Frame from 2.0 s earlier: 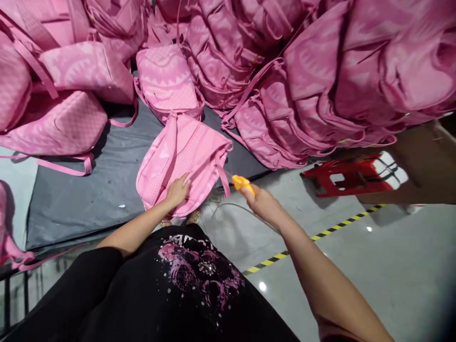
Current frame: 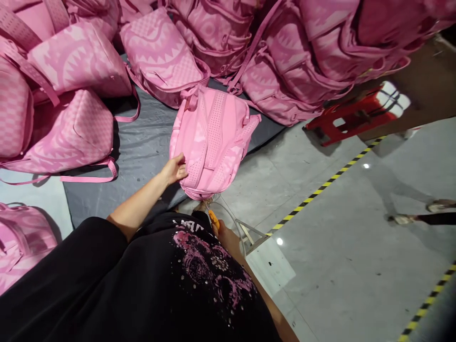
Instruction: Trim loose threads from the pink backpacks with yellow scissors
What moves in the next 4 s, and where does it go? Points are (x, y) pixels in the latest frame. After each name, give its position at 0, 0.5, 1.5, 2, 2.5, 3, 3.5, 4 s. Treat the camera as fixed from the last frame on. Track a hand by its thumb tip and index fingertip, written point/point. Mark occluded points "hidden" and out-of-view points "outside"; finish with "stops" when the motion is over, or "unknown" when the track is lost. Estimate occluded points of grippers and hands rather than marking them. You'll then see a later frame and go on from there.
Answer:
yellow-handled tool with metal tip: (213, 219) (222, 225) (229, 204) (231, 176) (233, 151) (237, 180) (224, 181) (214, 168)
pink shark-print backpack: (212, 141) (213, 143) (192, 146) (209, 137) (192, 130) (184, 133) (189, 137) (194, 143)
left hand: (182, 156)/(187, 159) (205, 175)/(214, 162) (172, 139)/(181, 128) (211, 146)/(220, 149) (193, 115)/(185, 123) (181, 119)/(176, 129) (188, 121)/(183, 131) (204, 130)/(203, 137)
right hand: (214, 225)/(216, 226) (221, 232)/(219, 223) (228, 211)/(218, 211) unknown

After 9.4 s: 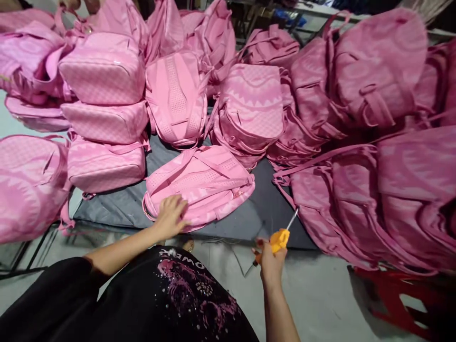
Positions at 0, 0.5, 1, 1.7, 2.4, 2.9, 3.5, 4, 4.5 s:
yellow-handled tool with metal tip: (281, 238) (236, 201) (250, 202) (273, 204) (290, 218) (229, 279) (203, 244) (216, 252) (215, 265)
pink shark-print backpack: (199, 187) (200, 186) (208, 195) (208, 195) (216, 194) (216, 194) (219, 194) (219, 195) (221, 198)
left hand: (190, 216)/(188, 198) (185, 187)/(180, 171) (174, 180)/(179, 197) (200, 219)/(201, 202) (207, 215)/(208, 211) (178, 191)/(180, 192) (183, 185)/(192, 195) (181, 183)/(195, 195) (184, 187)/(198, 198)
right hand: (256, 232)/(262, 232) (230, 208)/(224, 212) unknown

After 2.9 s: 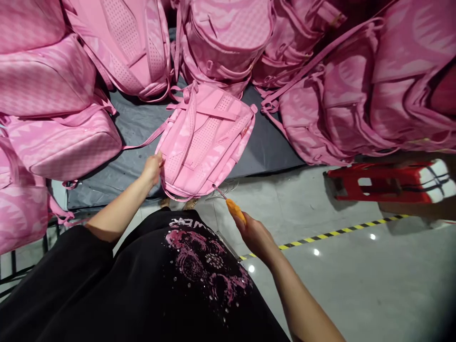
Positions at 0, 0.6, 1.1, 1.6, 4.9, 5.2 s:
yellow-handled tool with metal tip: (234, 210) (205, 192) (218, 195) (220, 205) (219, 189) (223, 187)
pink shark-print backpack: (205, 140) (208, 138) (208, 139) (211, 141) (201, 134) (195, 133)
left hand: (163, 150)/(166, 151) (167, 142)/(180, 149) (163, 139)/(183, 148) (168, 142)/(187, 151) (205, 111)/(201, 116) (204, 117)/(203, 120)
right hand: (234, 214)/(234, 217) (202, 199)/(206, 197) (214, 203)/(219, 203) (220, 211)/(219, 213) (219, 187)/(224, 189) (235, 141)/(240, 142)

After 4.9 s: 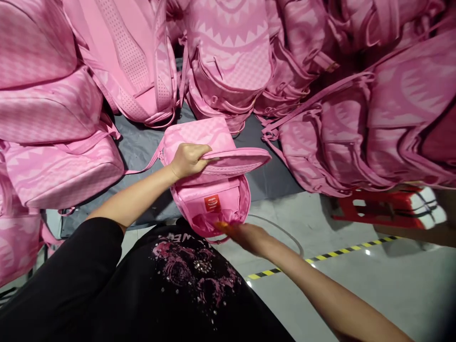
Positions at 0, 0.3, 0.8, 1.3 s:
yellow-handled tool with metal tip: (223, 226) (226, 223) (232, 219) (221, 193)
left hand: (214, 156)/(208, 157) (212, 162)/(211, 163) (210, 150)/(209, 151) (222, 159)/(214, 161)
right hand: (223, 225)/(227, 225) (240, 175)/(244, 175) (230, 217)/(236, 222) (225, 190)/(216, 198)

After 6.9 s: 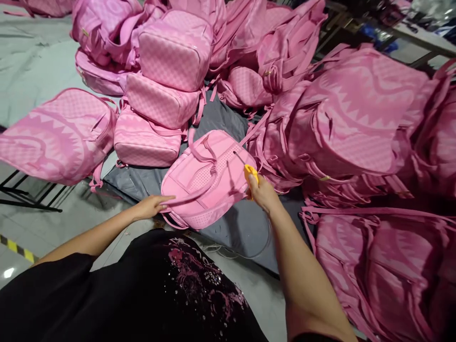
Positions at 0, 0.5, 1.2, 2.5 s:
yellow-handled tool with metal tip: (251, 174) (210, 201) (255, 209) (225, 251)
left hand: (169, 201)/(176, 192) (174, 175)/(179, 182) (213, 209)/(216, 188) unknown
right hand: (246, 175)/(245, 180) (218, 189)/(220, 191) (256, 205)/(260, 214) (224, 255)/(223, 259)

